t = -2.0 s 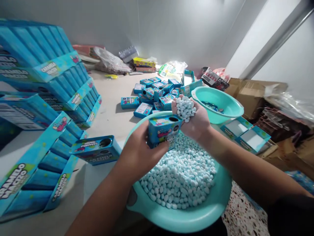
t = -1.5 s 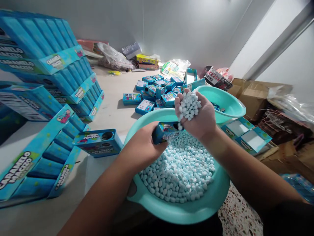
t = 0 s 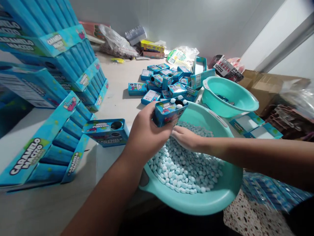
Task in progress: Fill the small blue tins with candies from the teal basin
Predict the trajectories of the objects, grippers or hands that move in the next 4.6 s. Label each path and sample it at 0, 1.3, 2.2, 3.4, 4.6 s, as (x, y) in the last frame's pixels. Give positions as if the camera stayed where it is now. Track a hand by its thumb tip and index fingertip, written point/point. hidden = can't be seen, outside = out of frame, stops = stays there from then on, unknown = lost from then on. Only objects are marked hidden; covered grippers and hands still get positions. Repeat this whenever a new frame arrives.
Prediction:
small blue candy tin: (170, 113) (166, 111) (180, 129) (175, 121) (176, 123)
handful of pale blue candies: hidden (190, 119) (199, 107) hidden hidden
left hand: (175, 121)/(172, 109) (170, 120)/(167, 109) (179, 137)/(183, 126) (176, 130)/(177, 119) (177, 130)/(180, 119)
right hand: (166, 131)/(168, 134) (190, 103)/(189, 105) (209, 81)/(199, 96) (184, 112)/(183, 116) (182, 116)/(184, 114)

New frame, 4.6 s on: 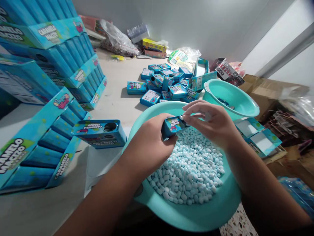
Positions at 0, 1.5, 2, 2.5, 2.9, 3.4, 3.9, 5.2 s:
small blue candy tin: (175, 127) (185, 116) (185, 118) (183, 120) (183, 120) (184, 120) (184, 119) (184, 123)
right hand: (182, 120)/(184, 117) (181, 119)/(193, 88) (183, 119)/(194, 89) (181, 122)/(188, 91) (181, 123)/(186, 94) (182, 124)/(187, 93) (183, 123)/(188, 93) (182, 124)/(187, 96)

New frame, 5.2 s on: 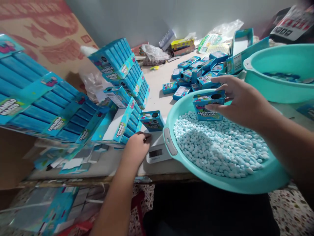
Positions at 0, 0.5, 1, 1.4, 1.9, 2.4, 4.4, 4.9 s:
small blue candy tin: (209, 106) (211, 103) (212, 103) (212, 104) (210, 104) (210, 105) hidden (149, 120)
small blue candy tin: (152, 121) (152, 121) (152, 121) (152, 121) (159, 113) (163, 114) outside (310, 121)
left hand: (150, 137)/(153, 136) (139, 112)/(138, 108) (149, 107)/(147, 105) (168, 118)/(170, 107) (153, 117)/(163, 105) (161, 121)/(173, 117) unknown
right hand: (206, 107)/(210, 81) (207, 105)/(212, 79) (209, 103)/(213, 79) (208, 104)/(212, 78) (207, 104)/(211, 81) (206, 105)/(209, 84) (310, 119)/outside (238, 89)/(239, 87)

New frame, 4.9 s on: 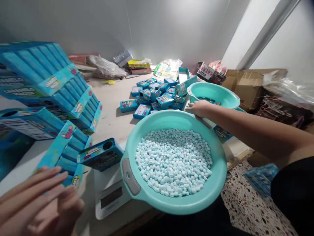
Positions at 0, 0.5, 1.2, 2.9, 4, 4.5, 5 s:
small blue candy tin: hidden (189, 102) (141, 124) (158, 131) (155, 130) (159, 135) (160, 135)
handful of pale blue candies: hidden hidden hidden hidden (177, 123) (174, 115) (175, 115)
right hand: (186, 109)/(186, 108) (188, 95)/(186, 99) (162, 166)/(160, 145) unknown

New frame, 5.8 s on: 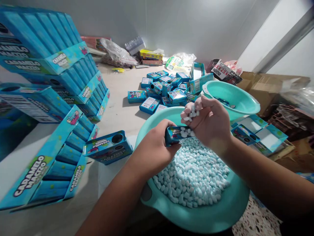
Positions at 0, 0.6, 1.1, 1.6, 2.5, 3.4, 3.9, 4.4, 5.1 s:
small blue candy tin: (177, 135) (176, 131) (172, 128) (170, 127) (173, 129) (171, 129) (169, 130) (173, 129) (172, 129)
left hand: (179, 143)/(178, 130) (181, 139)/(175, 124) (179, 136)/(171, 122) (178, 135)/(170, 122) (178, 136)/(170, 122) (178, 136)/(171, 123) (179, 135)/(173, 123) (179, 136)/(171, 122) (181, 137)/(171, 124)
right hand: (202, 94)/(202, 110) (195, 98)/(189, 120) (185, 106)/(177, 108) (180, 118)/(179, 118) (189, 111)/(186, 115) (186, 114)/(184, 115) (181, 125)/(177, 129) (196, 106)/(193, 106) (245, 164)/(240, 156)

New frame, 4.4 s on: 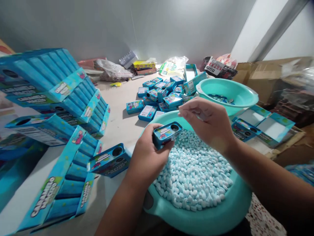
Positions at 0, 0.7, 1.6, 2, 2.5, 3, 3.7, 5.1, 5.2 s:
small blue candy tin: (167, 134) (166, 135) (158, 131) (158, 130) (163, 133) (168, 134) (167, 135) (173, 136) (172, 136)
left hand: (173, 140)/(164, 128) (176, 141)/(165, 130) (168, 134)/(155, 124) (168, 134)/(156, 124) (169, 140)/(161, 127) (168, 142)/(164, 129) (168, 143)/(164, 130) (175, 145)/(171, 132) (174, 145)/(171, 132)
right hand: (182, 111)/(180, 111) (247, 159)/(241, 151) (171, 165)/(165, 145) (166, 159)/(162, 145) (163, 177)/(162, 169) (168, 187)/(158, 171) (170, 112)/(181, 107) (177, 98)/(185, 101) (177, 98)/(184, 101)

